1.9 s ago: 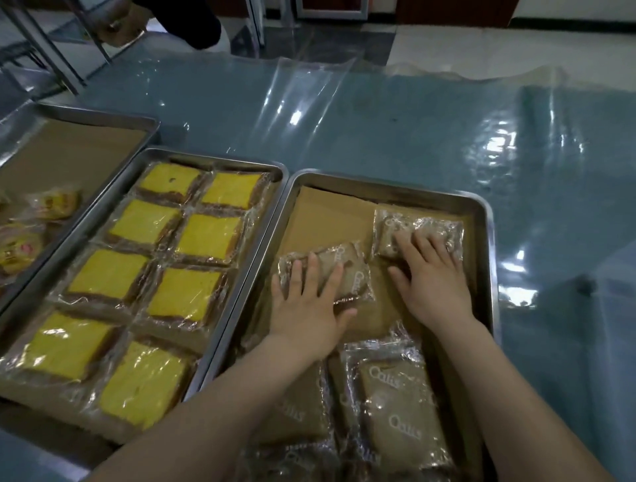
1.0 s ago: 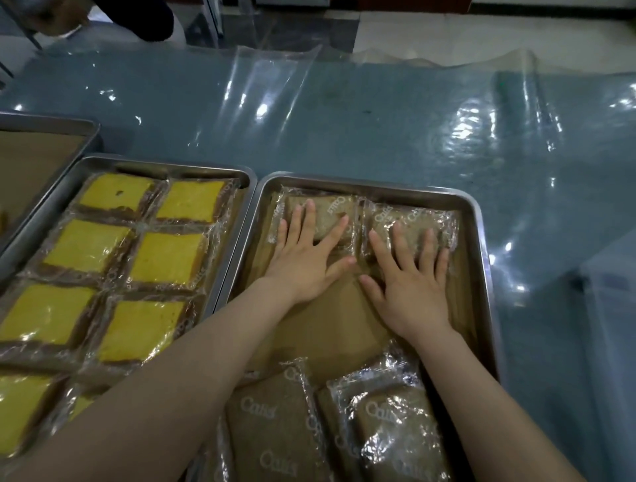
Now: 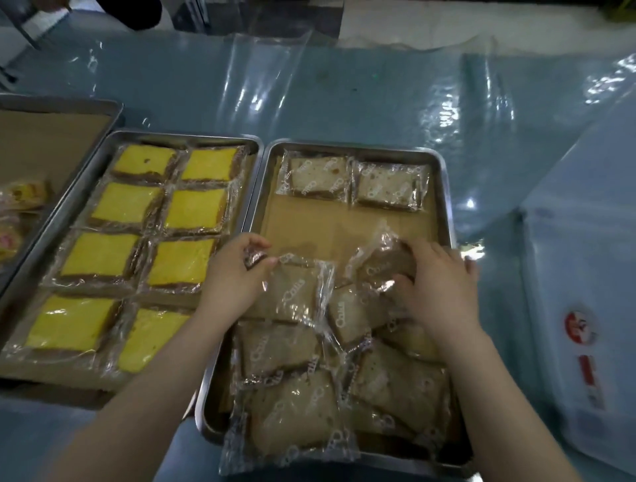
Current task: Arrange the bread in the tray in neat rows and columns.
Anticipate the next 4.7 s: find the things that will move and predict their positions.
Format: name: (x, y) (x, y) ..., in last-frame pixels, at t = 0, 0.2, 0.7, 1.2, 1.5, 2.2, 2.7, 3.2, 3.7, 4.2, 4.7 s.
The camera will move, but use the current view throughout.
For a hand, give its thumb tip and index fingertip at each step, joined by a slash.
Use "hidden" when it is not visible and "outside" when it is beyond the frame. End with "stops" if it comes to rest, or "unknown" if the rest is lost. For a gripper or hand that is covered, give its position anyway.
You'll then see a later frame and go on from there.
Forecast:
wrapped brown bread slice: (291, 291) (305, 239) (303, 231) (304, 225) (302, 224) (311, 227) stops
wrapped brown bread slice: (386, 260) (385, 232) (389, 231) (385, 231) (388, 232) (395, 232) stops
wrapped brown bread slice: (278, 348) (278, 348) (278, 348) (278, 348) (278, 348) (289, 339) (289, 320) (301, 283) stops
wrapped brown bread slice: (360, 311) (360, 311) (360, 311) (360, 311) (360, 311) (356, 308) (392, 311) (398, 289) (397, 295) stops
wrapped brown bread slice: (292, 415) (292, 415) (292, 415) (292, 415) (292, 415) (292, 415) (292, 415) (292, 415) (305, 398) (267, 369) (278, 362)
wrapped brown bread slice: (397, 390) (397, 390) (397, 390) (397, 390) (397, 390) (397, 390) (397, 390) (397, 390) (388, 368) (384, 365) (392, 365)
left hand: (276, 255)/(272, 244) (292, 205)/(293, 193) (347, 220)/(337, 181) (345, 207)/(335, 178) (342, 208)/(333, 181) (297, 291)/(307, 259) (313, 346)/(314, 295) (340, 316)/(317, 262) (289, 387)/(283, 338) (246, 347)/(258, 330) (310, 395)/(307, 342)
right hand: (399, 273)/(403, 234) (396, 239)/(394, 203) (372, 222)/(384, 189) (374, 213)/(383, 187) (376, 213)/(386, 190) (350, 312)/(337, 292) (379, 324)/(376, 291) (367, 309)/(389, 265) (390, 380)/(391, 353) (401, 400)/(386, 355) (374, 401)/(370, 359)

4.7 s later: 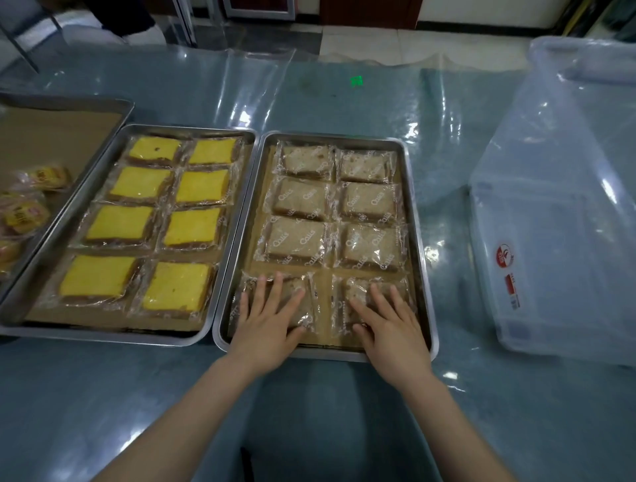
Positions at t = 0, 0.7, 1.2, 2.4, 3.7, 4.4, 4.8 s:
wrapped brown bread slice: (276, 303) (283, 307) (285, 312) stops
left hand: (304, 322)/(301, 281) (309, 329)/(313, 290) (308, 327)/(311, 289) (322, 282)/(313, 245) (324, 227)/(310, 196) (330, 185)/(319, 161) (319, 189)/(304, 154)
right hand: (355, 321)/(351, 292) (360, 327)/(353, 309) (374, 312)/(368, 295) (341, 283)/(349, 245) (343, 227)/(354, 199) (344, 185)/(351, 164) (328, 186)/(341, 160)

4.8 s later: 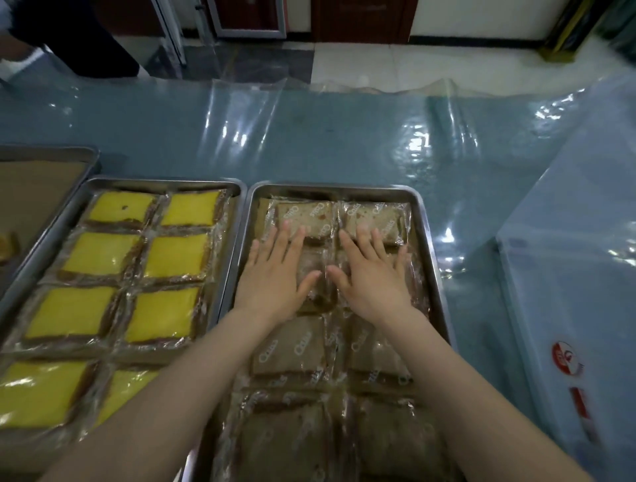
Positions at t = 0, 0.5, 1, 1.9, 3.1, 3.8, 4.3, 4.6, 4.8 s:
small bun in yellow-label wrapper: outside outside outside outside (35, 185) (25, 173) (15, 172) (0, 174) (0, 174)
left hand: (319, 268)/(298, 222) (44, 417)/outside outside outside outside outside outside outside outside
right hand: (330, 262)/(344, 225) (75, 382)/(100, 314) outside outside (4, 199)/outside outside outside outside outside

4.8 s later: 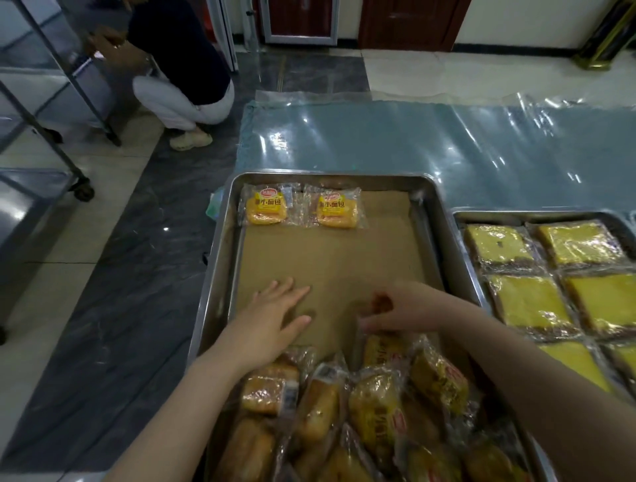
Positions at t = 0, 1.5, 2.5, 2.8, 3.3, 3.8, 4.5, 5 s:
small bun in yellow-label wrapper: (386, 348) (396, 209) (396, 204) stops
small bun in yellow-label wrapper: (270, 388) (270, 388) (270, 388) (272, 362) (278, 309) (287, 307) (291, 282) (288, 270)
small bun in yellow-label wrapper: (378, 409) (378, 409) (381, 386) (387, 305) (386, 289) (381, 294) (386, 288) (372, 262)
left hand: (310, 315)/(311, 276) (308, 315)/(292, 270) (273, 298)/(278, 284) (295, 390)/(298, 341) (275, 305)/(269, 306) (268, 312)/(268, 301) (296, 314)/(331, 276) (323, 317)/(321, 268)
right hand: (357, 323)/(371, 322) (369, 244)/(380, 197) (382, 404)/(384, 388) (382, 299)/(392, 281) (400, 276)/(406, 268) (374, 283)/(393, 233) (390, 303)/(385, 266) (348, 313)/(346, 260)

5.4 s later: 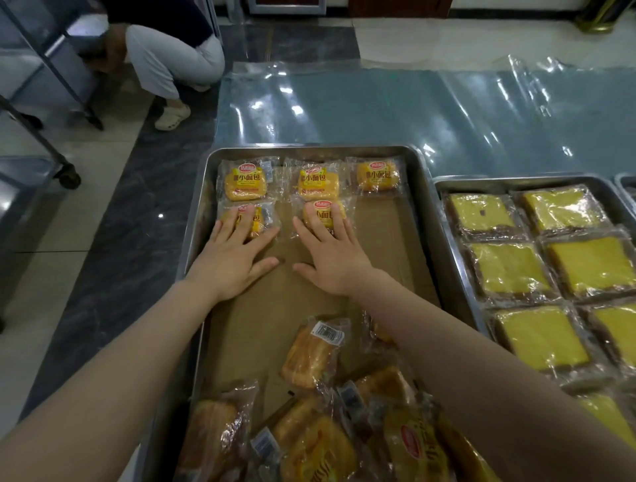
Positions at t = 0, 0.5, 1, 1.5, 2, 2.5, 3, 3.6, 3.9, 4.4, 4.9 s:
small bun in yellow-label wrapper: (312, 354) (312, 354) (310, 359) (315, 349) (372, 285) (391, 235) (384, 212) stops
small bun in yellow-label wrapper: (211, 435) (211, 435) (211, 435) hidden hidden hidden hidden (220, 446) (222, 422) (256, 346) (310, 372)
small bun in yellow-label wrapper: (379, 331) (379, 331) (379, 331) (379, 331) (379, 331) (379, 331) (379, 331) (391, 318) (390, 316) (392, 315) (404, 335)
left hand: (277, 259)/(277, 220) (276, 253)/(272, 213) (268, 359)/(302, 317) (285, 341)/(300, 346) (295, 337)/(264, 283) (295, 338)/(262, 291) (295, 338)/(265, 288) (233, 470)/(226, 407) (239, 462)/(224, 394) (225, 334)/(237, 327) (276, 354)/(271, 345)
right hand: (292, 260)/(295, 212) (284, 259)/(279, 209) (326, 344)/(321, 324) (335, 321)/(329, 319) (402, 254)/(412, 239) (363, 266)/(364, 222) (352, 247)/(354, 201) (398, 324)/(392, 289) (380, 343)/(367, 302) (379, 346)/(367, 306) (320, 363)/(313, 347)

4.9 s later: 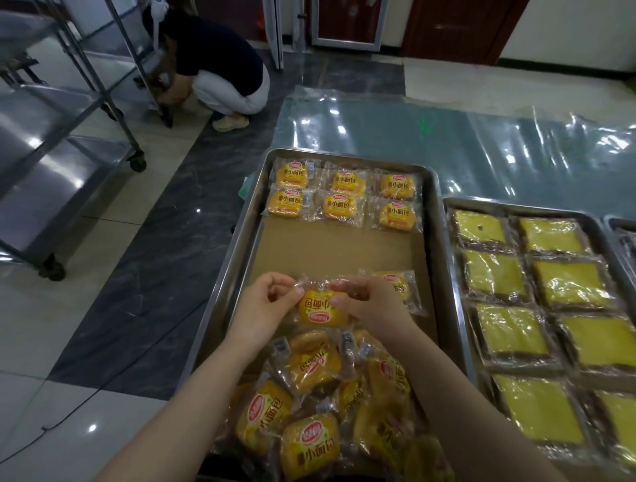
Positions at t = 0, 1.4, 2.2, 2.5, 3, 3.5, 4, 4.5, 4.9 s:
small bun in yellow-label wrapper: (321, 306) (324, 278) (279, 231) stops
small bun in yellow-label wrapper: (393, 288) (380, 286) (349, 246) (332, 237) stops
small bun in yellow-label wrapper: (314, 362) (314, 362) (314, 362) (314, 362) (314, 362) (309, 355) (303, 350) (297, 346) (372, 313)
left hand: (299, 288)/(297, 282) (312, 303)/(329, 283) (295, 266)/(286, 225) (295, 267)/(289, 225) (284, 294)/(272, 245) (264, 352)/(274, 331) (264, 337)/(280, 355) (259, 323)/(271, 330) (289, 319)/(296, 305)
right hand: (329, 298)/(326, 287) (396, 277)/(382, 274) (350, 258)/(343, 245) (311, 262)/(317, 232) (311, 312)/(324, 324) (321, 330)/(326, 338) (338, 356)/(332, 343) (343, 348)/(345, 316) (375, 311)/(393, 291)

